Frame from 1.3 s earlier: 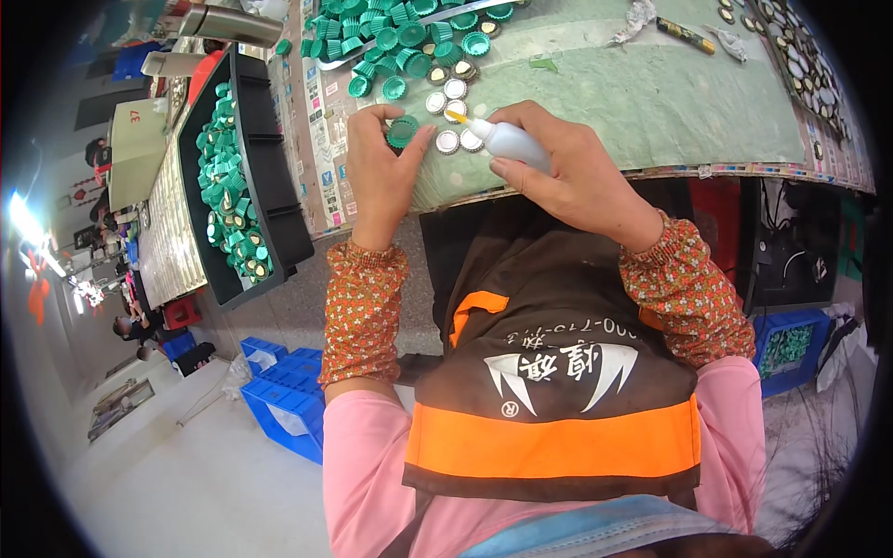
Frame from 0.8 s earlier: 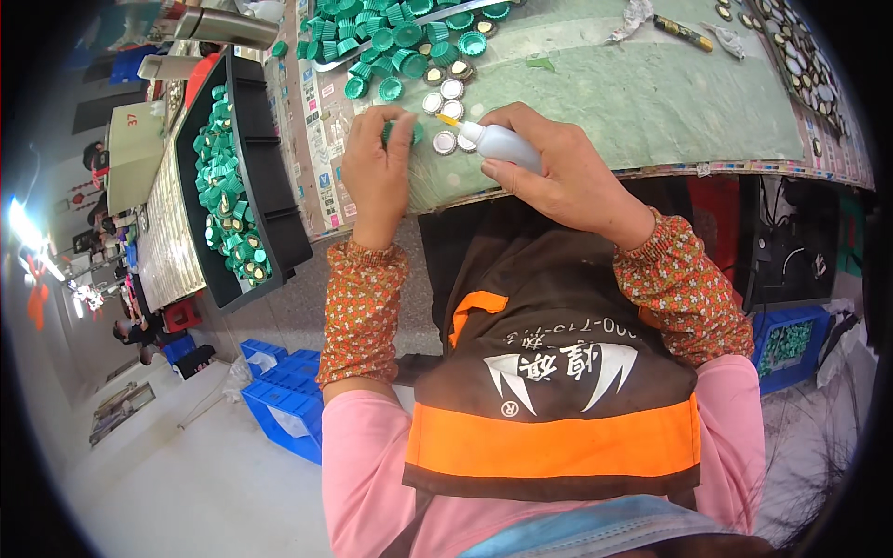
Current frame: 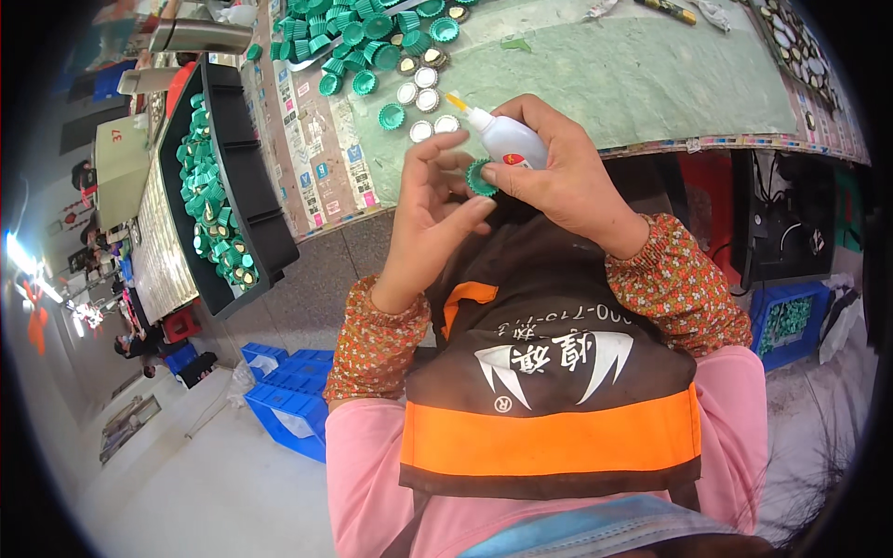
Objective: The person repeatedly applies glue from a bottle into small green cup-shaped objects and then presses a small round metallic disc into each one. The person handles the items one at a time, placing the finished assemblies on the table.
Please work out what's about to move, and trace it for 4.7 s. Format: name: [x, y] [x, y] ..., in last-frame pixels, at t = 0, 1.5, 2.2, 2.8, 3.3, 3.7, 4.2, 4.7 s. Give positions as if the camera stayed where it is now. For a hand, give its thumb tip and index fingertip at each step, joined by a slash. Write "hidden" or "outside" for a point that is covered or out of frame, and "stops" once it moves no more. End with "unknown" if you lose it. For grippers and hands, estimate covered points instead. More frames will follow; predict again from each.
white glue bottle with yellow nozzle: [508, 141] [555, 221] [585, 172] [645, 94] [664, 32] stops
green fluted cup: [481, 177] [475, 189] [469, 197] [456, 191] [435, 168] [429, 167] [420, 174] [427, 175]
left hand: [493, 198]/[459, 134] [455, 193]/[479, 157] [443, 194]/[478, 192] [461, 212]/[451, 165] [444, 190]/[439, 136] [419, 181]/[427, 135] [393, 184]/[411, 142] [404, 183]/[423, 145]
right hand: [489, 170]/[494, 131] [536, 231]/[535, 199] [564, 175]/[571, 149] [643, 87]/[640, 67] [664, 27]/[667, 15] [627, 30]/[632, 6] [453, 62]/[437, 46] [469, 68]/[456, 57]

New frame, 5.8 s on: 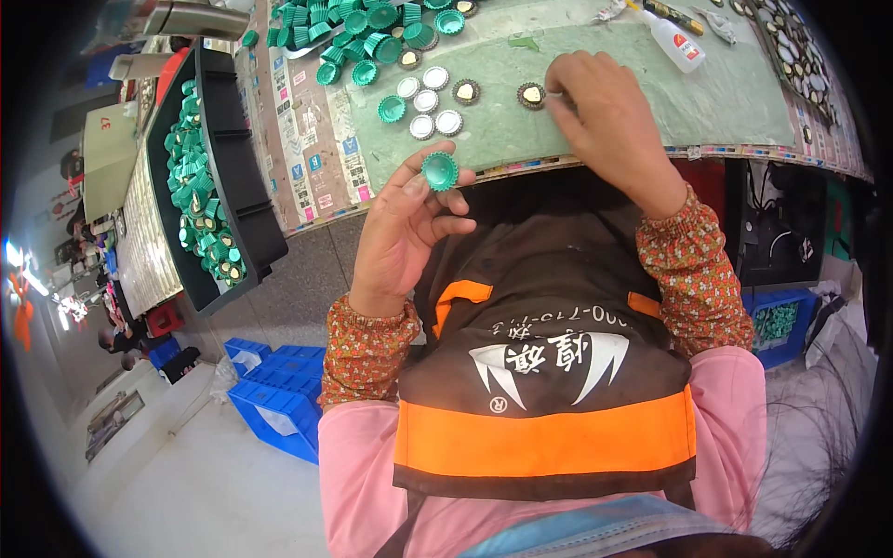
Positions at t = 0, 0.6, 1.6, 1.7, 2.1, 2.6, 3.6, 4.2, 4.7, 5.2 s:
green fluted cup: [440, 172] [446, 174] [460, 191] [461, 192] [472, 197] [477, 201] [478, 204] [477, 202] [479, 209] [471, 202]
brown disc with gold heart: [532, 95] [535, 97] [484, 192] [481, 192] [481, 196] [486, 199] [481, 211] [483, 206] [483, 214] [474, 208]
left hand: [416, 179]/[442, 146] [422, 181]/[448, 146] [435, 186]/[475, 170] [439, 188]/[478, 169] [444, 192]/[480, 173] [455, 194]/[485, 179] [476, 213]/[476, 188] [475, 211]/[478, 183] [476, 209]/[478, 197] [460, 201]/[463, 185]
right hand: [560, 99]/[563, 88] [543, 106]/[543, 83] [502, 207]/[495, 180] [500, 208]/[493, 181] [502, 209]/[502, 185] [502, 213]/[502, 192] [495, 218]/[504, 207] [490, 205]/[497, 204] [493, 213]/[506, 215] [498, 202]/[507, 203]

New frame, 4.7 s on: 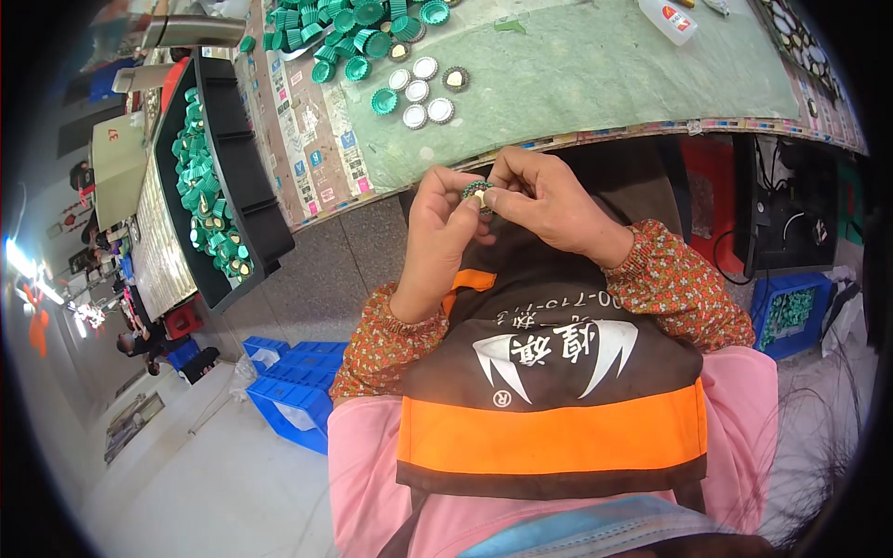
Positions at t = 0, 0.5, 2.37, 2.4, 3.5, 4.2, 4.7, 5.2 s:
white glue bottle with yellow nozzle: [667, 18] [667, 18] [699, 9] [700, 10] [571, 159] [557, 159] [563, 167] [570, 153]
green fluted cup: [322, 71] [322, 71] [323, 188] [327, 188] [466, 151] [477, 146] [485, 154] [489, 155]
left hand: [473, 194]/[476, 182] [457, 187]/[461, 171] [314, 183]/[321, 131] [319, 184]/[328, 131] [440, 156]/[478, 126] [451, 144]/[495, 126] [456, 151]/[504, 147] [458, 153]/[503, 156]
right hand: [491, 197]/[505, 199] [494, 186]/[504, 187] [695, 7]/outside [694, 7]/outside [560, 186]/[555, 143] [543, 178]/[537, 149] [549, 185]/[548, 153] [553, 167]/[555, 138]

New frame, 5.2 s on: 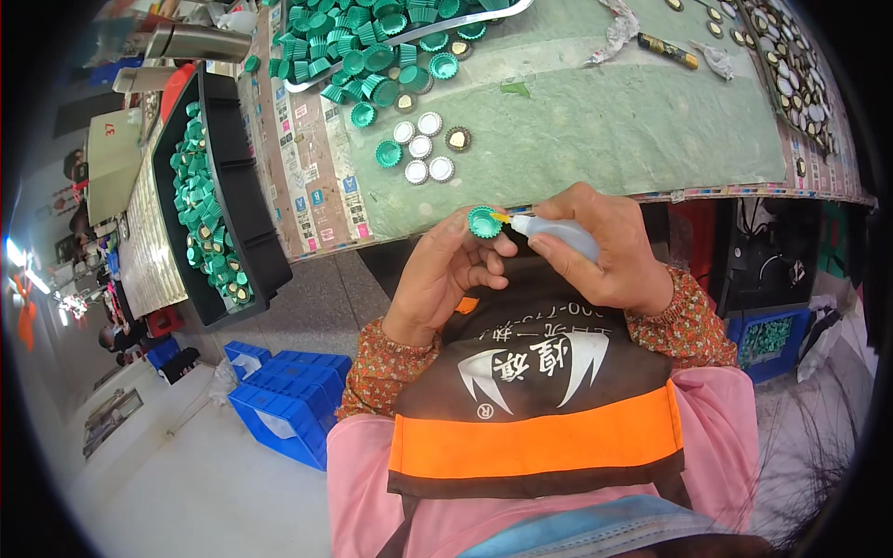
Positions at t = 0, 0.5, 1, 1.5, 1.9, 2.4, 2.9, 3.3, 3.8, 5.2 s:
white glue bottle with yellow nozzle: [558, 236] [637, 144] [675, 112] [667, 62] [572, 40] [645, 63] [653, 66] stops
green fluted cup: [484, 222] [460, 204] [448, 195] [431, 184] [439, 189] [433, 188] [429, 200] [437, 207] [434, 208] [443, 212]
brown disc with gold heart: [459, 47] [459, 47] [459, 47] [459, 47] [459, 47] [459, 47] [459, 47] [463, 49] [469, 62] [517, 141]
crumpled white rag: [618, 32] [618, 32] [618, 32] [618, 32] [616, 1] [598, 15] stops
left hand: [455, 215]/[496, 216] [454, 220]/[453, 181] [451, 213]/[437, 169] [409, 193]/[422, 159] [422, 197]/[432, 163] [417, 200]/[429, 161] [413, 210]/[426, 171] [427, 223]/[437, 177] [422, 220]/[435, 177] [428, 221]/[441, 184]
right hand: [541, 242]/[546, 215] [627, 151]/[630, 121] [671, 116]/[675, 86] [665, 67]/[668, 40] [576, 42]/[578, 18] [648, 67]/[648, 46] [579, 59]/[570, 32] [482, 61]/[469, 48] [485, 69]/[481, 55] [538, 143]/[539, 121]

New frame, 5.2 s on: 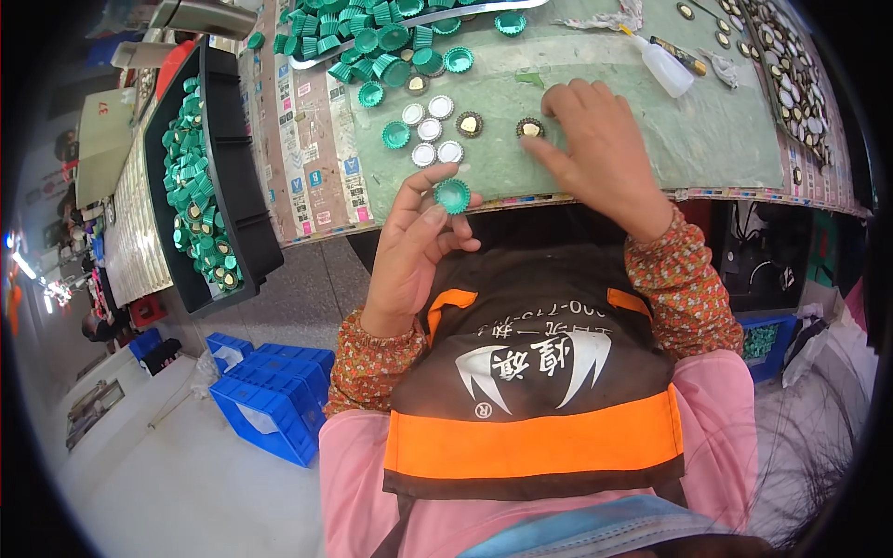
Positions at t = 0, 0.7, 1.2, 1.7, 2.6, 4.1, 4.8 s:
green fluted cup: [451, 197] [464, 200] [467, 205] [477, 213] [482, 215] [481, 224] [195, 199]
brown disc with gold heart: [530, 130] [518, 148] [492, 200] [484, 212] [488, 216] [482, 224] hidden
left hand: [437, 204]/[449, 168] [438, 205]/[469, 175] [443, 201]/[481, 184] [458, 217]/[480, 189] [466, 217]/[488, 192] [480, 221]/[479, 212] [198, 208]/[208, 173]
right hand: [550, 133]/[553, 111] [534, 162]/[535, 136] [513, 220]/[507, 186] [509, 233]/[503, 200] [511, 237]/[513, 208] [502, 209]/[507, 225] [666, 86]/[671, 73]

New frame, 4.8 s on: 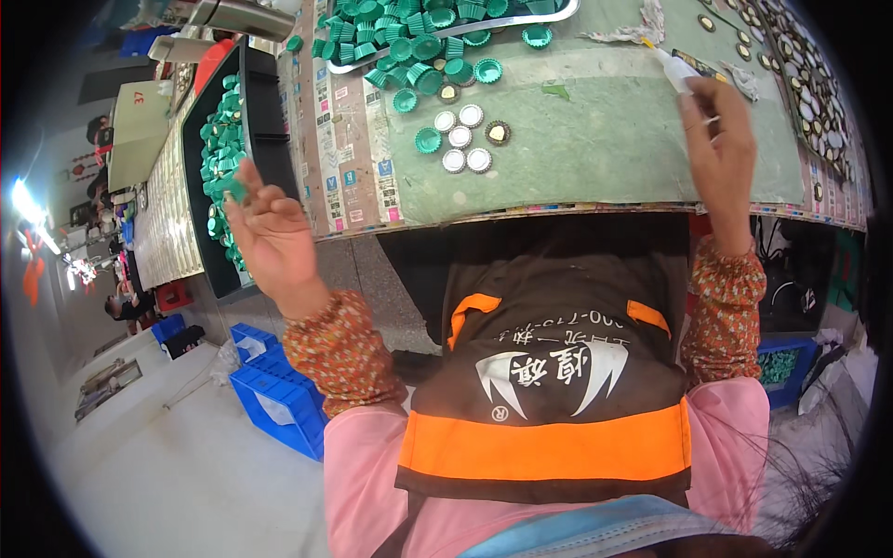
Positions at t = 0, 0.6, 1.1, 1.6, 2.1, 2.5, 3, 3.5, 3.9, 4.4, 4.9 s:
white glue bottle with yellow nozzle: [684, 80] [688, 78] [572, 153] [554, 175] [597, 212] [587, 250] [581, 250] [604, 216] [651, 171] [615, 196] [698, 110]
green fluted cup: [405, 100] [413, 104] [502, 166] [534, 203] [505, 194] [512, 200] [517, 208] [501, 208] [483, 200] [481, 199] [466, 177]
left hand: [236, 197]/[248, 165] [416, 107]/[409, 90] [501, 167]/[517, 134] [522, 203]/[531, 179] [484, 201]/[515, 170] [492, 212]/[515, 174] [500, 215]/[522, 183] [479, 211]/[506, 197] [485, 215]/[476, 182] [488, 215]/[469, 182] [468, 198]/[453, 152]
right hand: [686, 98]/[691, 86] [697, 88]/[698, 63] [554, 176]/[562, 138] [548, 187]/[555, 152] [585, 230]/[591, 188] [567, 258]/[573, 231] [562, 256]/[575, 237] [584, 226]/[594, 197] [637, 174]/[641, 151] [598, 206]/[606, 173] [692, 105]/[695, 91]

